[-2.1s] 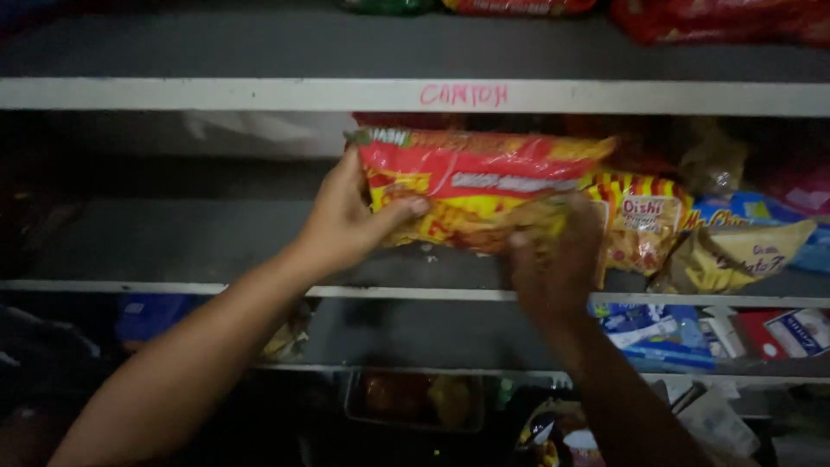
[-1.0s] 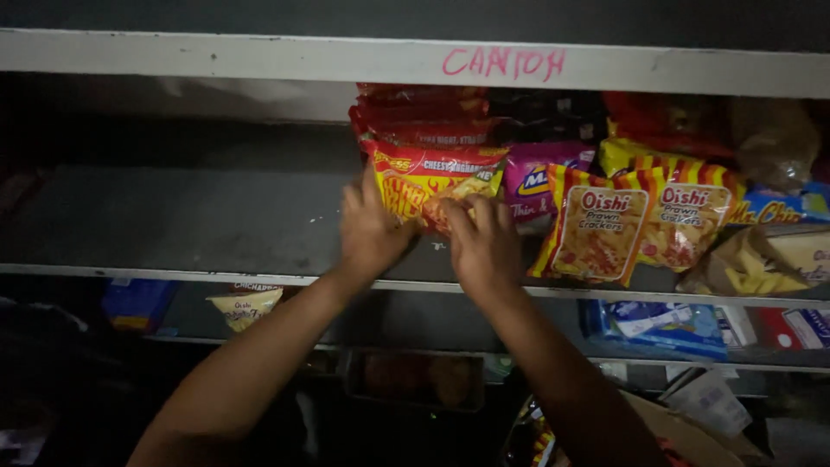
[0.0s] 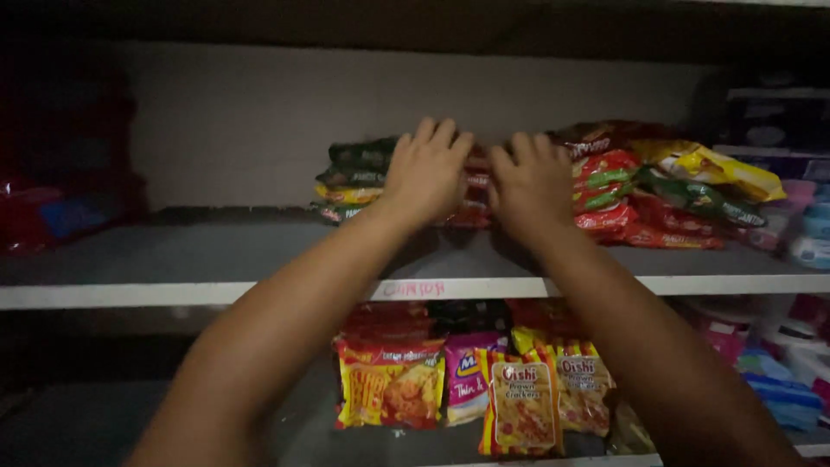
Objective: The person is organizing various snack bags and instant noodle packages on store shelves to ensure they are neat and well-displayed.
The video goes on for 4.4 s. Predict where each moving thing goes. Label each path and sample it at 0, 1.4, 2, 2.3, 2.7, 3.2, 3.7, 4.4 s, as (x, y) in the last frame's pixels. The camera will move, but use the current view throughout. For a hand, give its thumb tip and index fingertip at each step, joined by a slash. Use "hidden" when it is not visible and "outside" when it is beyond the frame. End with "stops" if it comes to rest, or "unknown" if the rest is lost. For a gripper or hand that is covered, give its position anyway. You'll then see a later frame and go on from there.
red Xtra Big noodle pack: (477, 158) (461, 165) (460, 152) (462, 197) (467, 329) (410, 398) (407, 401) (402, 398)
left hand: (461, 173)/(470, 138) (449, 145)/(426, 144) (436, 131)/(436, 128) (405, 168)/(407, 167) (393, 308)/(399, 309) (368, 371)/(362, 364) (381, 401)/(365, 367) (439, 244)/(448, 209)
right hand: (495, 176)/(498, 153) (487, 205)/(488, 165) (481, 207)/(508, 152) (495, 230)/(548, 172) (468, 381)/(530, 325) (423, 421)/(446, 372) (419, 425)/(435, 383) (472, 238)/(470, 198)

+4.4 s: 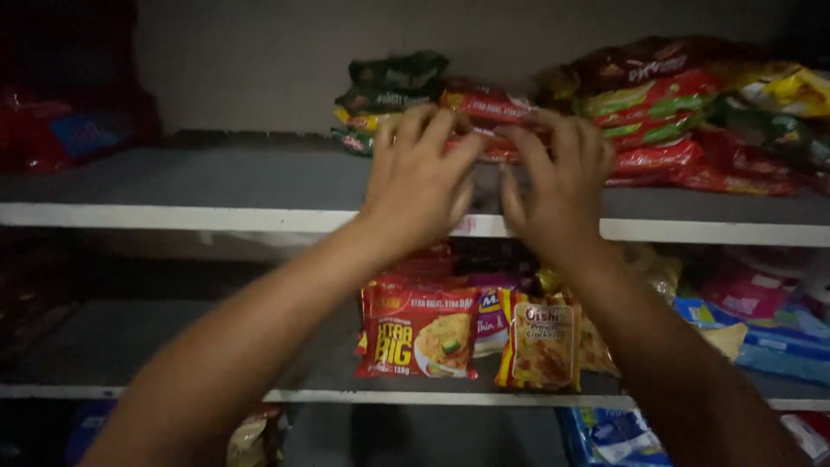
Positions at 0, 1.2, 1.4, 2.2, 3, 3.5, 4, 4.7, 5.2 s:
red Xtra Big noodle pack: (490, 105) (487, 126) (491, 127) (481, 103) (224, 305) (259, 286) (299, 272) (292, 265) (298, 251)
left hand: (469, 181)/(482, 142) (479, 92)/(459, 71) (484, 125)/(446, 79) (469, 86)/(424, 42) (249, 329)/(196, 298) (242, 286)/(203, 255) (284, 260)/(262, 254) (306, 275)/(280, 252) (312, 281)/(316, 278)
right hand: (506, 176)/(508, 130) (503, 124)/(525, 102) (504, 129)/(525, 91) (530, 121)/(559, 55) (337, 338)/(331, 312) (274, 347)/(288, 289) (281, 319)/(306, 286) (284, 316)/(305, 290) (295, 311)/(317, 279)

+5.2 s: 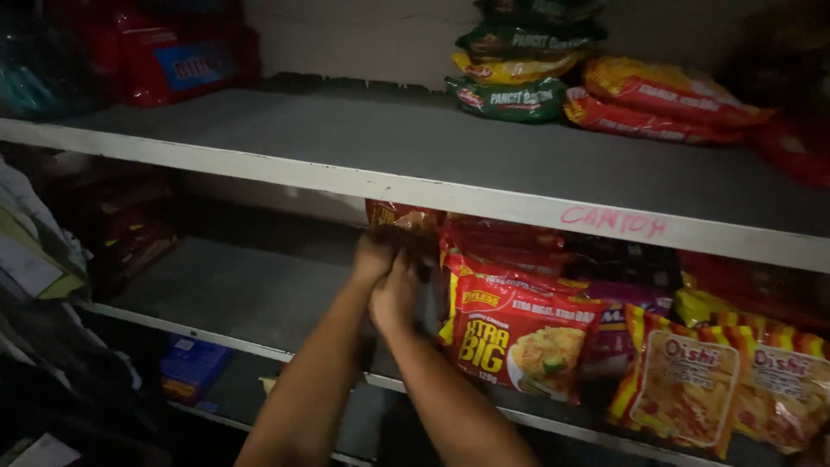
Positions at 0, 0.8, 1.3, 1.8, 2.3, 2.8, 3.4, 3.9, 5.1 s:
yellow Xtra Big noodle pack with red edge: (672, 91) (672, 91) (672, 91) (659, 113) (676, 81) (656, 80) (338, 290) (376, 254) (400, 235)
left hand: (398, 241)/(402, 238) (710, 80)/(706, 43) (667, 83)/(675, 59) (716, 118)/(642, 76) (651, 75)/outside (578, 84)/(539, 1) (315, 307)/(249, 281) (338, 232)/(311, 215) (338, 284)/(342, 283)
right hand: (383, 271)/(407, 241) (732, 74)/(739, 51) (720, 94)/(742, 41) (701, 91)/(726, 68) (731, 83)/(781, 18) (759, 141)/outside (421, 341)/(435, 282) (375, 308)/(390, 263) (369, 323)/(349, 291)

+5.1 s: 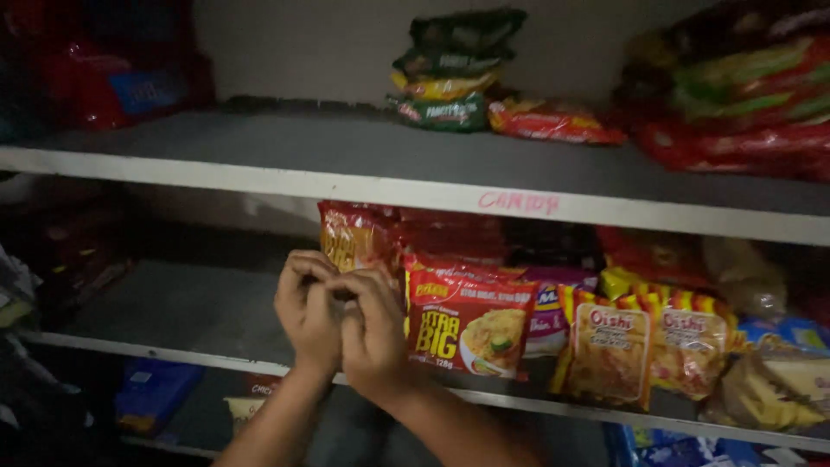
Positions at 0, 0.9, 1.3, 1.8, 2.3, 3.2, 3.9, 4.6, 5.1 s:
red Xtra Big noodle pack: (555, 123) (555, 123) (577, 117) (579, 130) (547, 140) (392, 195) (355, 265) (372, 265) (372, 265)
left hand: (327, 280)/(331, 278) (585, 126)/(581, 107) (575, 111)/(579, 95) (587, 120)/(576, 107) (551, 113)/(524, 75) (337, 226)/(306, 186) (334, 268)/(321, 246) (356, 287)/(341, 275) (487, 89)/(498, 10)
right hand: (357, 309)/(339, 281) (625, 148)/(611, 102) (622, 155)/(620, 115) (632, 116)/(639, 91) (615, 115)/(632, 105) (465, 259)/(479, 213) (353, 311)/(360, 272) (345, 302)/(331, 267) (538, 53)/outside

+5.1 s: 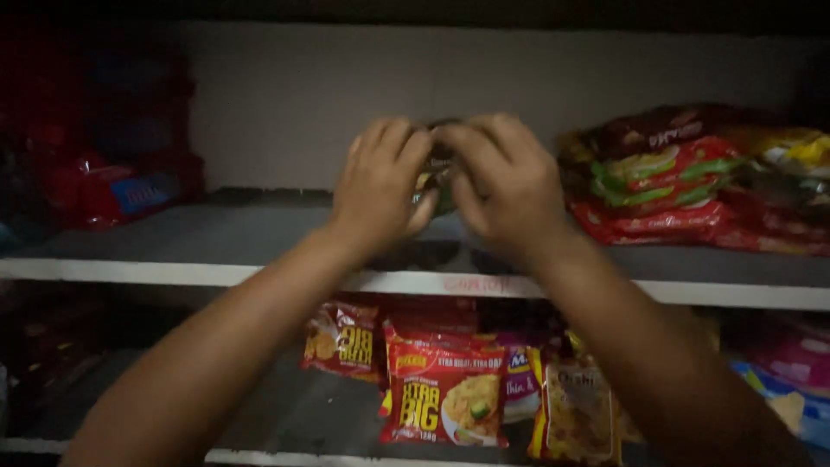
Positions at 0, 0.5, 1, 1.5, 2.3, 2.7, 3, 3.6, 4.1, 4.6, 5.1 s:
green Pancit Canton noodle pack: (431, 130) (431, 130) (457, 146) (474, 161) (504, 170) (404, 281) (334, 370) (337, 360) (338, 350) (363, 365) (363, 365)
green Pancit Canton noodle pack: (423, 155) (423, 155) (423, 155) (423, 155) (423, 155) (423, 155) (423, 155) (423, 155) (423, 155) (423, 155) (470, 185)
left hand: (431, 190)/(432, 136) (443, 165)/(420, 94) (434, 187)/(444, 122) (467, 150)/(438, 92) (457, 175)/(426, 126) (343, 312)/(303, 275) (291, 365)/(269, 345) (304, 356)/(291, 333) (315, 358)/(293, 327) (376, 296)/(387, 290) (462, 180)/(433, 136)
right hand: (461, 168)/(446, 134) (505, 176)/(498, 125) (481, 167)/(510, 125) (499, 179)/(528, 129) (542, 190)/(584, 130) (464, 326)/(476, 324) (371, 411)/(371, 377) (333, 414)/(332, 387) (335, 400)/(342, 379) (390, 342)/(389, 314) (512, 218)/(520, 180)

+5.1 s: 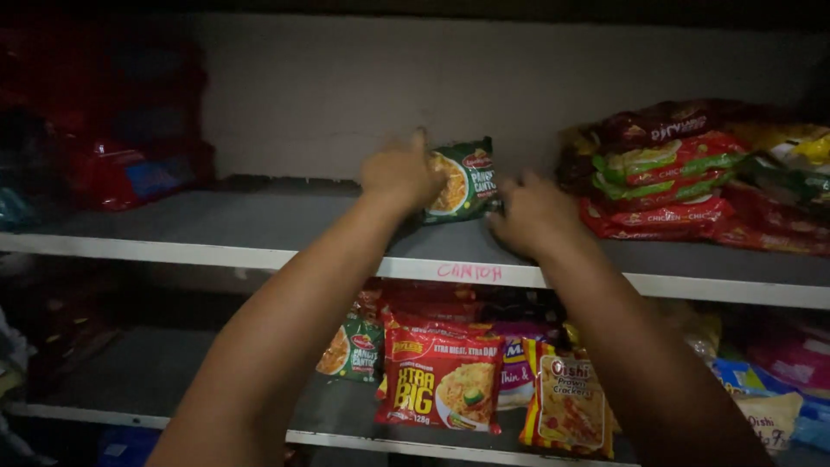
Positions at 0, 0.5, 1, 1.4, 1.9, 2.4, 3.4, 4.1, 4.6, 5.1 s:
green Pancit Canton noodle pack: (456, 180) (462, 168) (383, 217) (310, 342) (333, 342) (328, 340) (342, 341) (342, 341) (342, 341) hidden
yellow Pancit Canton noodle pack: (381, 176) (381, 176) (381, 176) (381, 176) (381, 176) (381, 176) (442, 181) (457, 134) (415, 210) (341, 328)
left hand: (446, 176)/(420, 133) (429, 174)/(437, 140) (314, 235)/(295, 212) (276, 347)/(281, 339) (331, 367)/(310, 325) (321, 365)/(309, 324) (422, 197)/(431, 162) (407, 131)/(413, 103) (371, 256)/(394, 246) (304, 340)/(272, 283)
right hand: (492, 213)/(501, 176) (484, 215)/(506, 163) (417, 277)/(438, 250) (340, 377)/(332, 354) (326, 393)/(321, 369) (325, 391)/(317, 361) (477, 215)/(462, 193) (466, 179)/(500, 131) (480, 227)/(469, 196) (368, 368)/(376, 342)

